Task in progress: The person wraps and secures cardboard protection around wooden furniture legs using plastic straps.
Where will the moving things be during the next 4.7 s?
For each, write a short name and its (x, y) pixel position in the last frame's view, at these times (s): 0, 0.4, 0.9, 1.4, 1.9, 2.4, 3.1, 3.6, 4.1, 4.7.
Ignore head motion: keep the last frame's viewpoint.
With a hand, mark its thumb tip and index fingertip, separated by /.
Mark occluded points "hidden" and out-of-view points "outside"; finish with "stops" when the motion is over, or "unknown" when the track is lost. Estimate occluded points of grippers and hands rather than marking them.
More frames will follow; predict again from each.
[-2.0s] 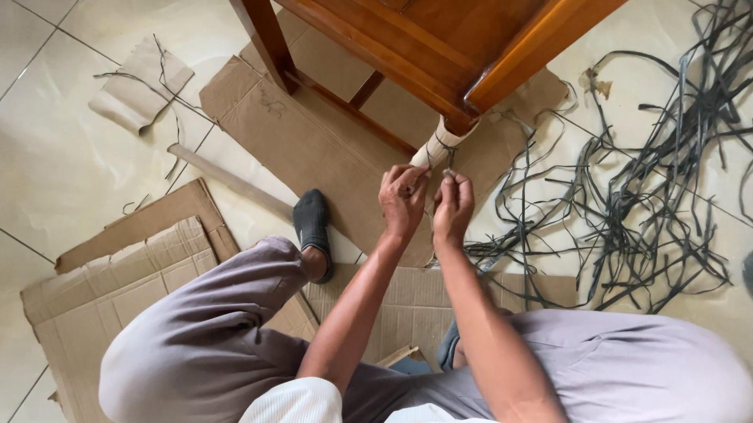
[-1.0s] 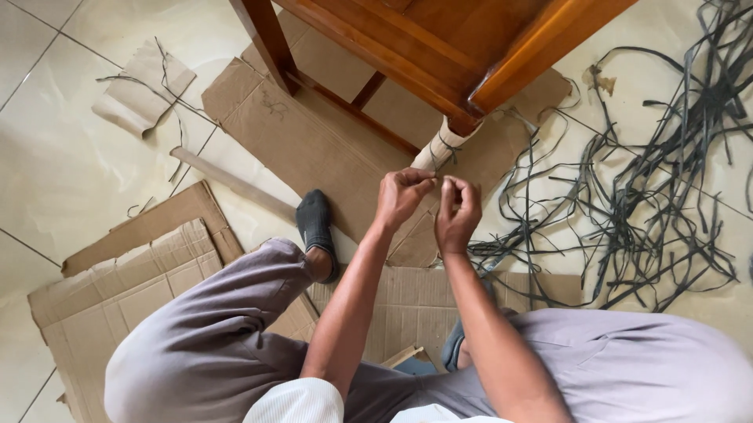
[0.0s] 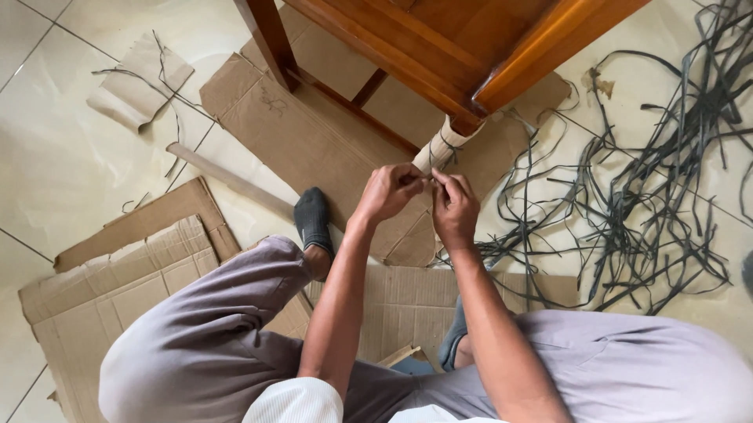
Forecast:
left hand: (423, 183)/(418, 181) (424, 163)/(432, 160) (434, 175)/(438, 170) (428, 180)/(428, 169) (422, 168)/(418, 170) (406, 155)/(415, 160) (403, 149)/(412, 166) (405, 139)/(412, 156) (413, 162)/(419, 176) (441, 195)/(436, 200)
right hand: (438, 180)/(434, 168) (438, 175)/(439, 173) (443, 174)/(445, 171) (440, 178)/(438, 171) (469, 162)/(463, 170) (494, 144)/(486, 154) (482, 142)/(480, 160) (485, 138)/(483, 154) (455, 173)/(450, 172) (445, 179)/(442, 176)

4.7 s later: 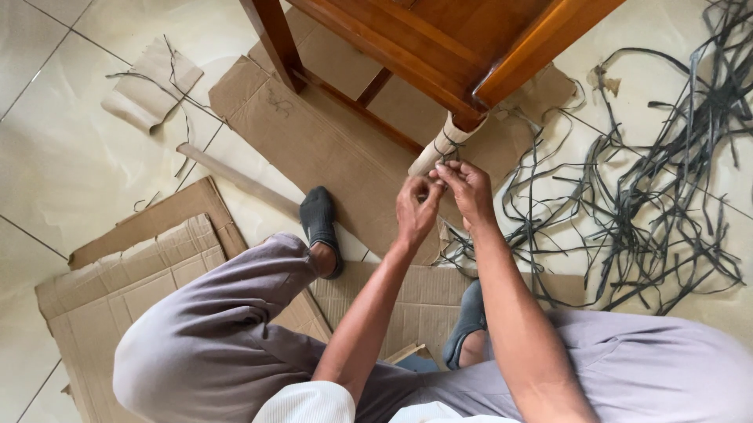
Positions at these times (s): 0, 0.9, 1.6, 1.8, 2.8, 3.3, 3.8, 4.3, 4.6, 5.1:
left hand: (439, 185)/(434, 191) (432, 175)/(430, 169) (436, 158)/(438, 157) (438, 158)/(441, 158) (437, 165)/(433, 154) (442, 166)/(435, 163) (439, 165)/(437, 157) (443, 164)/(439, 159) (440, 166)/(436, 161) (424, 202)/(422, 199)
right hand: (441, 169)/(439, 166) (447, 168)/(443, 160) (448, 163)/(448, 160) (450, 162)/(457, 162) (449, 167)/(446, 160) (448, 166)/(448, 158) (473, 157)/(469, 156) (474, 156)/(471, 155) (489, 147)/(487, 145) (502, 144)/(499, 125)

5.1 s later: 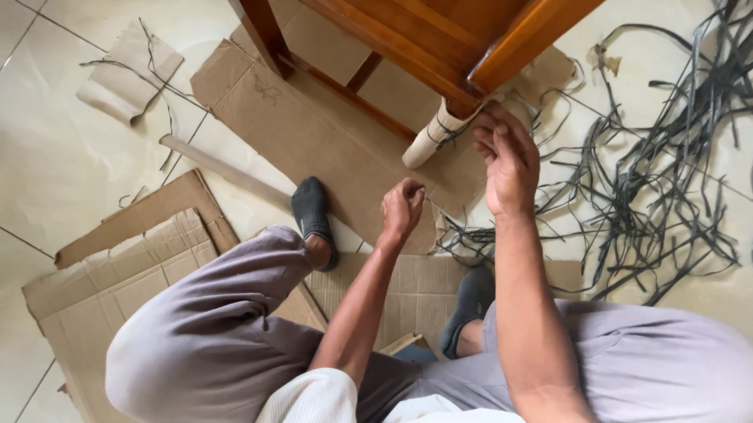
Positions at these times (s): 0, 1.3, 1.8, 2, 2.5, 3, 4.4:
dark plastic strap: hidden (461, 224) (459, 220) (455, 220) (458, 217) (460, 215) (436, 182)
left hand: (422, 189)/(419, 186) (441, 234)/(439, 230) (439, 231)/(438, 228) (448, 228)/(445, 221) (446, 222)/(442, 220) (442, 221)/(441, 219) (427, 188)/(428, 183)
right hand: (501, 129)/(498, 109) (485, 222)/(484, 216) (474, 210)/(483, 208) (463, 212)/(474, 207) (473, 209)/(474, 205) (487, 216)/(494, 209) (431, 207)/(431, 206)

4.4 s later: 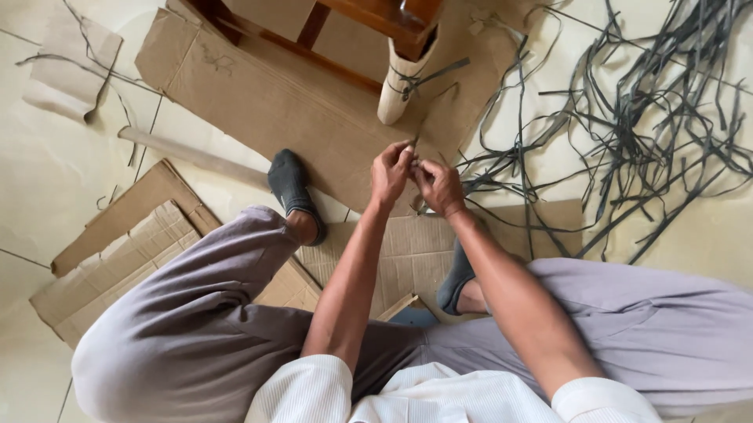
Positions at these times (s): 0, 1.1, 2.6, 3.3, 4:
dark plastic strap: (418, 139) (428, 100) (400, 96) (394, 114) (392, 119)
left hand: (408, 148)/(410, 141) (385, 131)/(382, 123) (378, 111)/(382, 117) (387, 118)/(388, 123) (396, 122)/(398, 128)
right hand: (415, 168)/(416, 166) (443, 108)/(435, 96) (424, 114)/(421, 117) (399, 133)/(401, 135) (388, 156)/(392, 154)

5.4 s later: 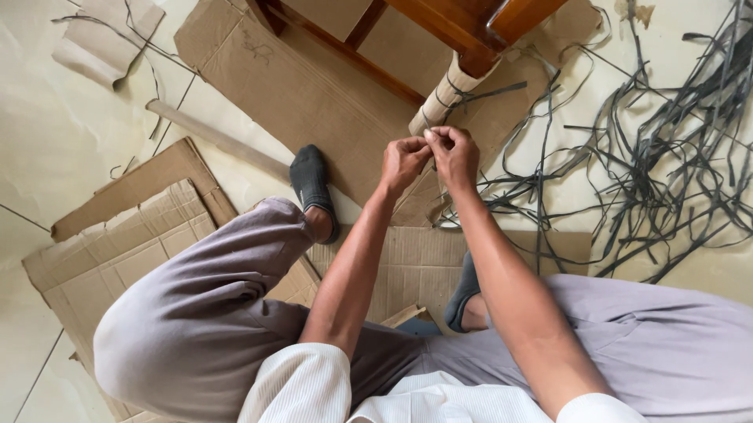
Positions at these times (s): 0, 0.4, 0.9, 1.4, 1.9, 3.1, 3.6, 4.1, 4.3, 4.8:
left hand: (433, 144)/(432, 149) (426, 150)/(428, 145) (415, 126)/(420, 135) (415, 125)/(422, 130) (422, 138)/(423, 124) (410, 117)/(407, 118) (408, 125)/(417, 115) (419, 134)/(424, 129) (422, 132)/(426, 123) (414, 131)/(420, 125)
right hand: (429, 129)/(435, 129) (436, 132)/(437, 128) (432, 137)/(432, 130) (430, 128)/(432, 130) (433, 130)/(434, 127) (456, 106)/(464, 104) (460, 111)/(465, 106) (448, 120)/(449, 119) (455, 118)/(450, 117) (452, 118)/(459, 116)

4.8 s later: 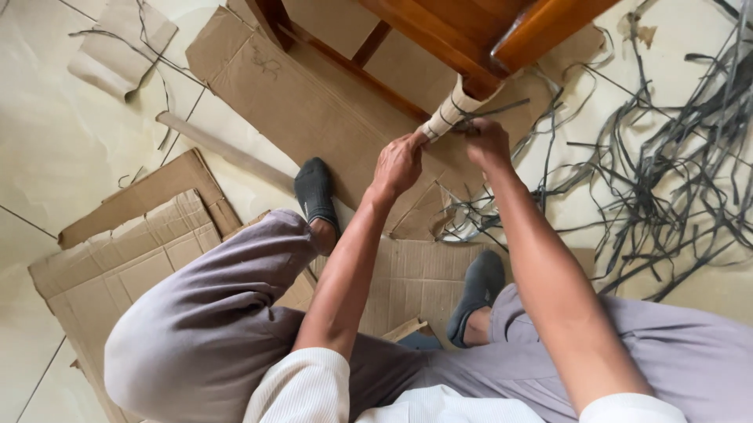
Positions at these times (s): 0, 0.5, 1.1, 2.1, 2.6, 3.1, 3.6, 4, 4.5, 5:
left hand: (419, 147)/(425, 142) (419, 152)/(430, 135) (430, 151)/(426, 149) (430, 134)/(429, 133) (430, 131)/(426, 134) (430, 134)/(428, 135) (425, 130)/(430, 139) (429, 138)/(427, 132) (426, 137)/(425, 135) (428, 128)/(425, 125)
right hand: (456, 135)/(463, 133) (447, 152)/(443, 140) (436, 147)/(435, 136) (437, 147)/(438, 143) (442, 137)/(439, 139) (441, 138)/(440, 136) (437, 144)/(435, 136) (437, 141)/(434, 137) (436, 143)/(434, 139) (442, 146)/(439, 146)

